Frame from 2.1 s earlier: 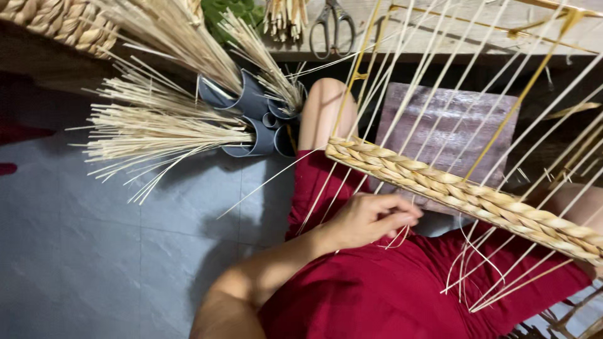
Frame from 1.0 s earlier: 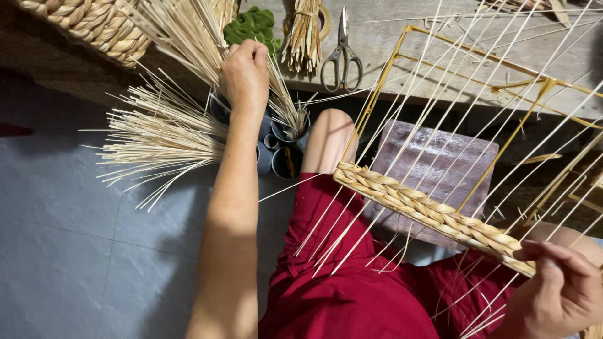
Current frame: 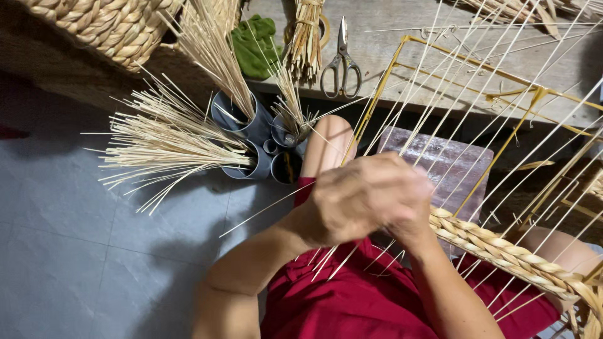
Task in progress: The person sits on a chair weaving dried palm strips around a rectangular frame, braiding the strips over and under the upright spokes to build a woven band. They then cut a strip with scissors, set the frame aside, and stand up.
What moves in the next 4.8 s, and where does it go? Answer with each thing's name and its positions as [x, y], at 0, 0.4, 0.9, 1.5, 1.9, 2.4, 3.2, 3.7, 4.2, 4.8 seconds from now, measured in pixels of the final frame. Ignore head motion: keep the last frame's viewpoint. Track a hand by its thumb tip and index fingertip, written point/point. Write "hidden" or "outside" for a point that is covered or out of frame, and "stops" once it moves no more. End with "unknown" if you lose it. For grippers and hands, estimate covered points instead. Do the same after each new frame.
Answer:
rectangular wire frame with spokes and woven band: [454, 226] [454, 226] [454, 226] [454, 226] [454, 226] [454, 226] [454, 226] [457, 221] [436, 214] [435, 216]
thin pale reed stick: [349, 132] [415, 163] [498, 182] [463, 262] [410, 281] [419, 275] [425, 200] [511, 217] outside outside
left hand: [414, 211]/[422, 177] [335, 126]/[345, 119] [302, 153]/[306, 142] [368, 157]/[384, 145] [429, 194]/[442, 192] [438, 206]/[448, 208] [417, 153]/[434, 163] [500, 169]/[515, 183] [555, 232]/[561, 217] [584, 258]/[596, 258]
right hand: [363, 185]/[362, 168] [512, 199]/[494, 194] outside [558, 268]/[549, 253] [452, 248]/[440, 237] [431, 237]/[423, 230] [441, 247]/[444, 248] [564, 288]/[562, 283] outside outside

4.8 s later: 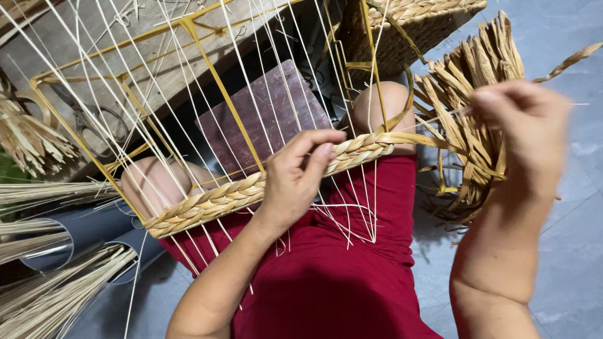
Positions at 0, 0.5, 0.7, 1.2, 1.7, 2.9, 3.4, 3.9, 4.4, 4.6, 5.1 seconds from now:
thin pale reed stick: [443, 117] [399, 137] [393, 124] [350, 79] [327, 55] hidden hidden hidden hidden hidden hidden
long dried palm strip: [457, 151] [457, 151] [457, 151] [457, 151] [457, 151] [406, 120] [399, 84] [346, 101] [320, 200] [339, 216] [319, 221]
short dried palm strip: [411, 83] [411, 83] [413, 78] [410, 116] [407, 69] [372, 66] [378, 65] [380, 68] [365, 132] [303, 122] [331, 76]
left hand: [329, 146]/[339, 135] [400, 125]/[429, 102] [393, 125]/[416, 99] [397, 127]/[413, 97] [401, 123]/[391, 120] [364, 125]/[365, 114] [364, 105]/[362, 98] [358, 132]/[343, 100] [308, 222]/[311, 232] [331, 240]/[332, 243] [355, 132]/[364, 123]
right hand: [486, 97]/[483, 98] [408, 125]/[403, 125] [404, 124]/[399, 129] [415, 117]/[416, 105] [443, 121]/[449, 109] [388, 123]/[398, 108] [391, 125]/[385, 100] [398, 130]/[392, 109] [380, 132]/[361, 116] [388, 140]/[375, 117] [385, 125]/[387, 114]

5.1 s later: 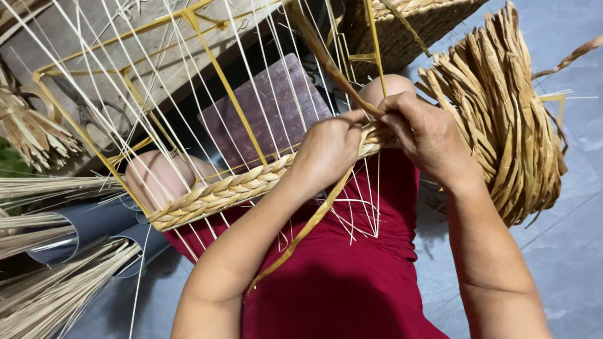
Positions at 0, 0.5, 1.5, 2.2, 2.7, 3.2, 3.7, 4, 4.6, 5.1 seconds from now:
long dried palm strip: [318, 215] [320, 213] [282, 255] [262, 66] [324, 46] [216, 103] [224, 154] [275, 170] [227, 179] [214, 205]
short dried palm strip: [332, 68] [377, 56] [289, 149] [265, 151] [244, 153] [244, 153] [278, 150] [295, 148] [325, 146] [289, 100]
left hand: [356, 125]/[365, 116] [382, 118]/[382, 110] [358, 180]/[348, 121] [308, 155]/[296, 142] [339, 83]/[350, 99] [321, 127]/[309, 95] [312, 170]/[303, 166] [255, 187]/[249, 182] [308, 160]/[307, 148] [310, 154]/[304, 147]
right hand: [386, 118]/[388, 106] [389, 105]/[387, 98] [377, 103]/[379, 88] [355, 121]/[360, 114] [369, 112]/[369, 106] [354, 125]/[347, 114] [356, 115]/[363, 112] [355, 117]/[362, 112] [361, 124]/[353, 108] [340, 129]/[339, 122]

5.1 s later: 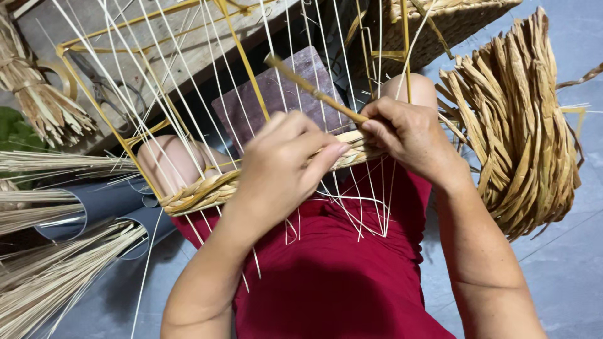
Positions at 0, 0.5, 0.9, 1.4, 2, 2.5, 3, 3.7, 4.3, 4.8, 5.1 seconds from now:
long dried palm strip: [226, 177] [226, 177] [226, 177] [299, 169] [277, 171] [247, 83] [248, 65] [215, 145] [215, 171] [212, 176] [199, 174]
short dried palm strip: [316, 91] [338, 71] [312, 129] [309, 154] [323, 146] hidden hidden hidden hidden [315, 148] [295, 123]
left hand: [340, 147]/[334, 139] [363, 129]/[368, 120] [318, 134]/[311, 116] [296, 167]/[286, 159] [309, 163]/[315, 142] [326, 138]/[324, 128] [311, 92]/[341, 116] [303, 150]/[304, 114] [293, 171]/[290, 159] [308, 158]/[308, 144] [303, 153]/[289, 147]
right hand: [366, 124]/[365, 118] [368, 115]/[368, 111] [360, 126]/[359, 116] [362, 118]/[366, 114] [365, 132]/[359, 113] [348, 127]/[349, 120] [356, 117]/[355, 114] [343, 124]/[346, 121] [357, 109]/[358, 107] [348, 136]/[342, 120] [328, 136]/[329, 129]

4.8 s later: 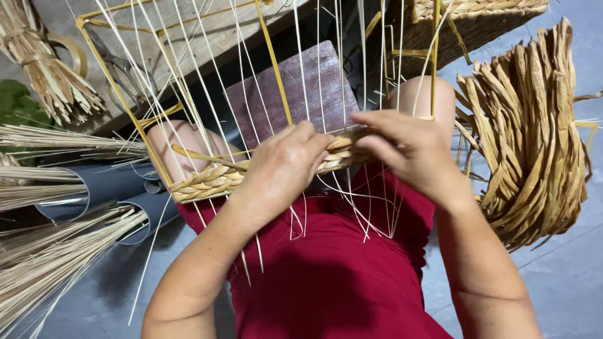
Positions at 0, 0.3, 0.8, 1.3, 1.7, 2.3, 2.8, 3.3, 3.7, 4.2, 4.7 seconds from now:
rectangular wire frame with spokes and woven band: [300, 155] [298, 156] [295, 158] [296, 159] [297, 157] [297, 157] [297, 156] [284, 160] [267, 168] [297, 159] [302, 170]
long dried palm strip: [231, 164] [221, 160] [221, 160] [237, 185] [278, 195] [278, 195] [278, 195] [309, 185] [282, 195] stops
short dried palm strip: [337, 143] [317, 116] [329, 99] [320, 149] hidden hidden hidden hidden hidden hidden hidden
left hand: [328, 153]/[330, 138] [328, 146]/[315, 139] [354, 133]/[351, 127] [310, 157]/[305, 151] [303, 188]/[304, 173] [376, 191]/[375, 174] [392, 195]/[392, 188] [277, 211]/[270, 195] [167, 237]/[155, 222] [168, 176]/[183, 170] [163, 199]/[192, 193]
right hand: [373, 133]/[368, 116] [350, 132]/[352, 124] [352, 122]/[353, 115] [342, 128]/[345, 123] [397, 88]/[388, 82] [385, 94]/[384, 83] [398, 89]/[403, 71] [309, 141]/[306, 132] [258, 166]/[248, 153] [431, 121]/[429, 104] [440, 142]/[428, 123]

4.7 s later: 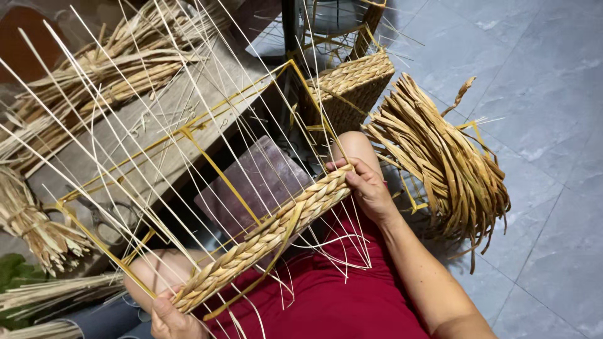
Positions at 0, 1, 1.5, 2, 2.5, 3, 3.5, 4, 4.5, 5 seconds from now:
rectangular wire frame with spokes and woven band: [264, 232] [451, 154] [477, 24] outside outside outside hidden hidden hidden outside
left hand: [154, 302]/[181, 290] [260, 146]/[256, 118] [264, 176]/[268, 161] [239, 208]/[243, 196] [244, 208]/[248, 198] [259, 207]/[262, 196] [190, 277]/[175, 266] [152, 266]/[140, 268] [137, 230]/[128, 227] [146, 164]/[135, 163]
right hand: [349, 173]/[337, 163] [594, 187]/[594, 170] [571, 79]/[593, 59] outside outside outside [294, 80]/[294, 70] [246, 112]/[240, 105] [244, 113]/[239, 107] [254, 102]/[250, 101]

